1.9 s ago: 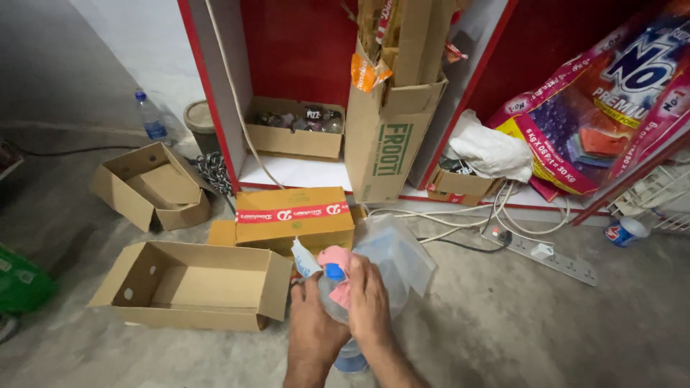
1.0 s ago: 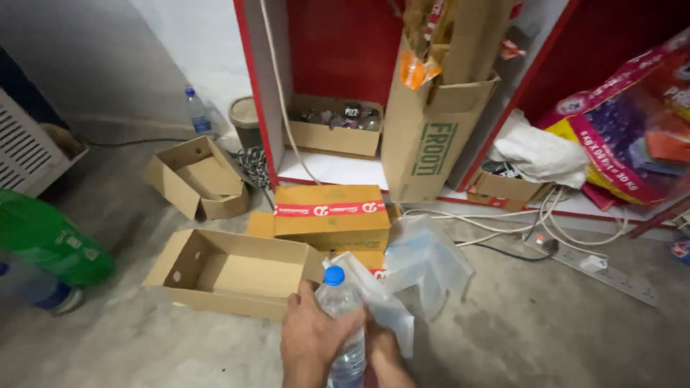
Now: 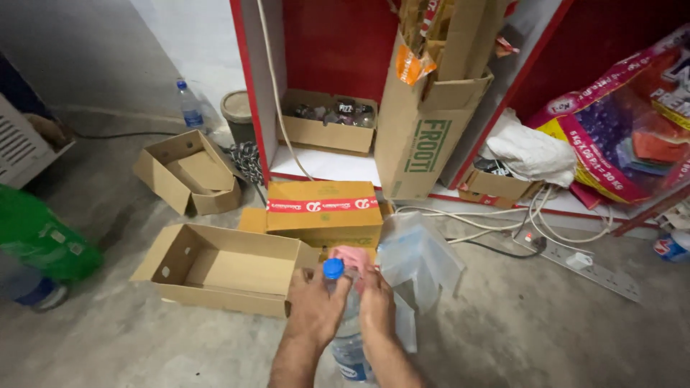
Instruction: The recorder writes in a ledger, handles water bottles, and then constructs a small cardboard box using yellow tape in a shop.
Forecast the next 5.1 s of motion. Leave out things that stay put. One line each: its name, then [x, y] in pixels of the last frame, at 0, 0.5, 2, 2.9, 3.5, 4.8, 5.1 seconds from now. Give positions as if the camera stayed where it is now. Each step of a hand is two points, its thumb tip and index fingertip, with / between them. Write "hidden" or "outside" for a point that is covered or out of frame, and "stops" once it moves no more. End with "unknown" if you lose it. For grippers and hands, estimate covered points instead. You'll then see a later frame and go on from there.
large clear Kinley water bottle: [346, 323] [358, 322] [358, 309] [361, 288] [364, 284] [378, 243] [380, 241]
pink cloth: [350, 259] [360, 271] [356, 263] [365, 250] [370, 242] [395, 198] [394, 197]
left hand: [347, 277]/[325, 265] [350, 279]/[326, 265] [364, 286]/[327, 273] [367, 290]/[338, 263] [375, 286]/[345, 263] [391, 281]/[356, 207] [400, 280]/[351, 202]
right hand: [370, 267]/[358, 269] [380, 279]/[372, 274] [372, 307]/[361, 266] [355, 292]/[376, 240] [356, 286]/[380, 243] [369, 235]/[394, 189] [367, 235]/[387, 193]

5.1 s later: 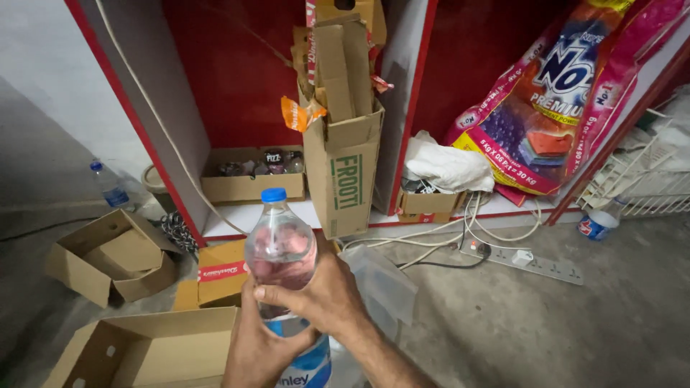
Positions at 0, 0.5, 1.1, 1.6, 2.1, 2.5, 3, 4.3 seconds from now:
large clear Kinley water bottle: [287, 293] [284, 272] [247, 141] hidden hidden hidden hidden hidden
pink cloth: [287, 248] [285, 225] [252, 57] hidden hidden hidden hidden hidden
left hand: [318, 326]/[259, 258] [319, 309]/[248, 242] [306, 220]/[204, 126] unknown
right hand: [259, 294]/[284, 244] [255, 269]/[292, 213] [167, 98]/[253, 50] unknown

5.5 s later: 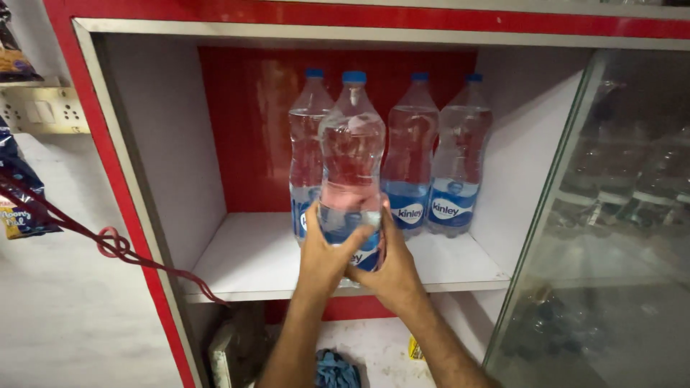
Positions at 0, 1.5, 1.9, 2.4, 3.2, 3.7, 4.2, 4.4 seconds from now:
large clear Kinley water bottle: [351, 181] [345, 174] [322, 174] [294, 179] [267, 175] [259, 167] [257, 162] [257, 160]
pink cloth: [356, 202] [355, 201] [358, 211] [344, 222] [329, 237] [322, 241] [323, 238] [323, 235]
left hand: [370, 231]/[332, 201] [363, 241]/[317, 211] [345, 244]/[311, 216] [318, 249]/[272, 220] [305, 245]/[236, 221] [292, 234]/[229, 212] [290, 232]/[229, 213] [291, 240]/[227, 218]
right hand: [338, 270]/[377, 202] [336, 265]/[365, 202] [317, 274]/[357, 204] [295, 281]/[331, 209] [291, 275]/[303, 230] [298, 275]/[293, 240] [301, 270]/[295, 238] [297, 261]/[295, 237]

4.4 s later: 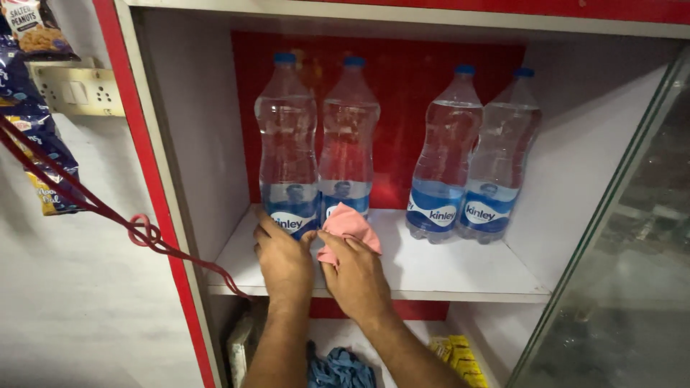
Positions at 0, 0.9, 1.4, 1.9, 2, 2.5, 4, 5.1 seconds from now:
pink cloth: [349, 231] [354, 234] [351, 237] [350, 236] [352, 235] [348, 240] [338, 360] outside
left hand: [313, 233]/[252, 208] [311, 233]/[252, 210] [305, 241]/[257, 219] [297, 242]/[260, 220] [298, 244]/[261, 221] [300, 249]/[265, 225] outside outside
right hand: [322, 256]/[321, 231] [327, 259]/[333, 225] [324, 262]/[329, 231] [323, 260]/[325, 232] [322, 262]/[327, 234] [322, 264]/[324, 239] outside outside

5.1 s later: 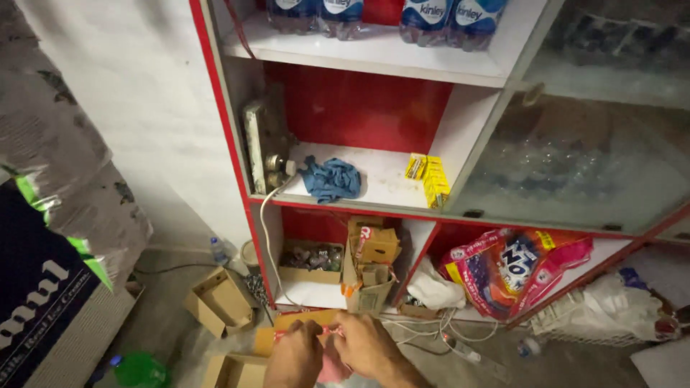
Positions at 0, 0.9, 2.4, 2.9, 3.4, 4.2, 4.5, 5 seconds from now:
pink cloth: [329, 356] outside outside stops
open yellow-brown cardboard box: [237, 373] [237, 373] [266, 376] [272, 382] [272, 386] outside outside outside
left hand: [313, 332]/[316, 324] outside [296, 377]/[295, 367] [301, 375]/[300, 359] [303, 369]/[300, 371] [291, 373]/[290, 371] [295, 373]/[284, 374] outside/[288, 365]
right hand: [338, 330]/[336, 322] outside [309, 385]/[308, 370] [306, 365]/[313, 349] [298, 361]/[304, 342] outside/[291, 360] outside/[295, 372] [301, 379]/[310, 372]

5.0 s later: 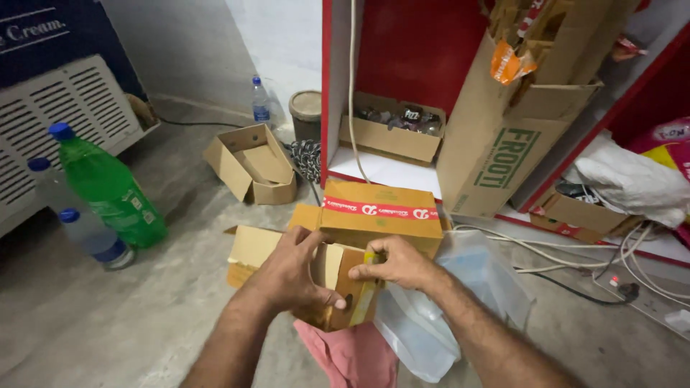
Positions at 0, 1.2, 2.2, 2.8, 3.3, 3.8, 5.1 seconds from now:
open yellow-brown cardboard box: [302, 280] [326, 290] [320, 266] [300, 272] [313, 268] [322, 265] [347, 260]
left hand: [338, 311]/[331, 236] [351, 224]/[325, 205] [342, 295]/[328, 280] [339, 284]/[331, 276] [331, 287]/[317, 268] [304, 309]/[311, 277] [321, 229]/[321, 201]
right hand: [353, 276]/[372, 272] [355, 258]/[364, 237] [354, 236]/[370, 213] [344, 270]/[360, 242] [353, 272]/[357, 234] [357, 277]/[369, 242] [329, 251]/[351, 226]

